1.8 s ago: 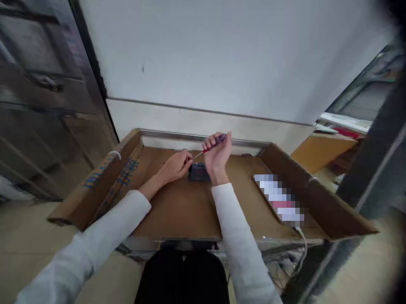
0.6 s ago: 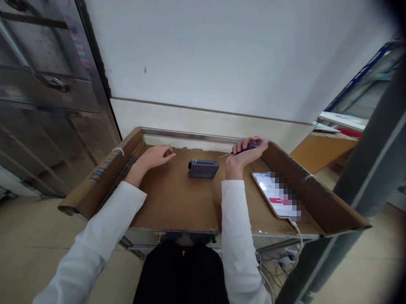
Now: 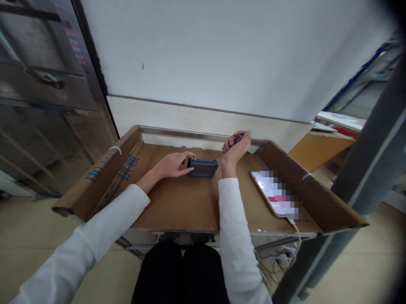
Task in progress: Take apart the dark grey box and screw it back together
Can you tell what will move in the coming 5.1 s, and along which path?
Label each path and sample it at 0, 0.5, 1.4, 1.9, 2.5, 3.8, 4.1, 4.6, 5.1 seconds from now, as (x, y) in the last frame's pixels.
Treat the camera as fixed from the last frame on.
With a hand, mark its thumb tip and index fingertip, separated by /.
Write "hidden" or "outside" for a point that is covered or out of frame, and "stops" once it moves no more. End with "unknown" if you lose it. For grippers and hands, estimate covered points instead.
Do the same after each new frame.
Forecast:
right hand: (250, 129)/(237, 136) (247, 128)/(236, 134) (237, 124)/(236, 120) (243, 122)/(238, 130) (240, 123)/(226, 127) (239, 123)/(234, 130) (247, 124)/(230, 131) (239, 122)/(234, 132) (238, 122)/(235, 130)

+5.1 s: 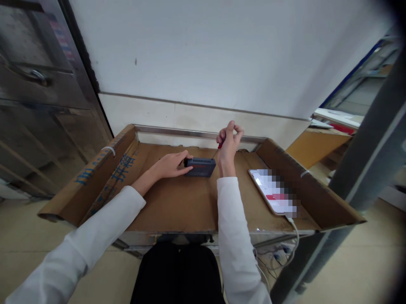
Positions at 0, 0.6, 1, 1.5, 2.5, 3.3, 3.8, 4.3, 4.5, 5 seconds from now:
right hand: (236, 120)/(233, 128) (240, 121)/(228, 127) (235, 121)/(228, 128) (234, 120)/(231, 128) (238, 121)/(229, 126) (248, 123)/(227, 129) (237, 121)/(232, 129) (246, 123)/(229, 130) (233, 120)/(232, 128) (217, 122)/(218, 127)

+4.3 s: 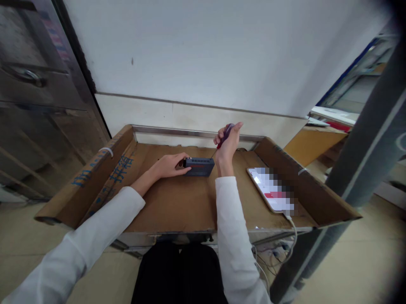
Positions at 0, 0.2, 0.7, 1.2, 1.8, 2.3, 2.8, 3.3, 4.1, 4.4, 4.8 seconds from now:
red and purple screwdriver: (221, 142) (219, 142) (211, 141) (216, 141) (215, 141) (214, 142) (216, 141) (215, 142) (216, 141) (214, 143) (225, 143)
right hand: (243, 122)/(227, 129) (230, 120)/(229, 127) (214, 121)/(216, 126) (227, 120)/(220, 123) (217, 122)/(221, 122) (223, 120)/(218, 124) (231, 120)/(213, 127) (222, 120)/(220, 126) (231, 119)/(214, 129) (222, 120)/(223, 127) (239, 133)/(227, 138)

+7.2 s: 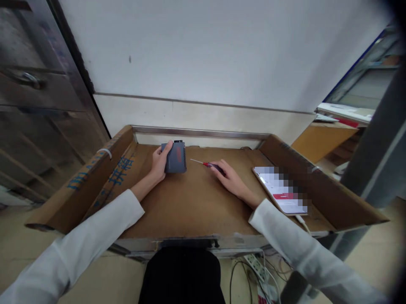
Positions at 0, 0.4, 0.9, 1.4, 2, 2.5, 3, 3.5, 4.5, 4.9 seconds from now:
red and purple screwdriver: (209, 165) (207, 170) stops
left hand: (171, 141)/(171, 149) (172, 142)/(171, 150) (172, 142)/(172, 150) (172, 142)/(172, 150) (176, 145)/(173, 151) (175, 144)/(172, 151) (177, 145)/(174, 152) (178, 146)/(174, 152) stops
right hand: (212, 169)/(207, 166) (211, 173)/(206, 170) (211, 173)/(206, 170) (211, 173)/(206, 171) (210, 174)/(205, 171) stops

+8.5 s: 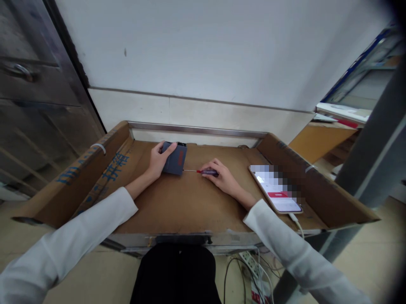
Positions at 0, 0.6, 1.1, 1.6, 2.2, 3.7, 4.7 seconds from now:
dark grey box: (174, 159) (173, 158) (172, 156) (170, 152) (187, 160) stops
red and purple screwdriver: (202, 171) (202, 172) (203, 167) (206, 162) (213, 156) (217, 156) (222, 160)
left hand: (176, 144)/(172, 149) (174, 143)/(170, 148) (171, 141)/(168, 148) (164, 137)/(166, 145) (185, 154)/(188, 152) (161, 149)/(165, 148) (172, 155)/(175, 150)
right hand: (204, 174)/(201, 172) (203, 175)/(201, 172) (206, 170)/(203, 167) (209, 166)/(206, 162) (215, 162)/(213, 156) (219, 160)/(217, 155) (220, 162)/(222, 160)

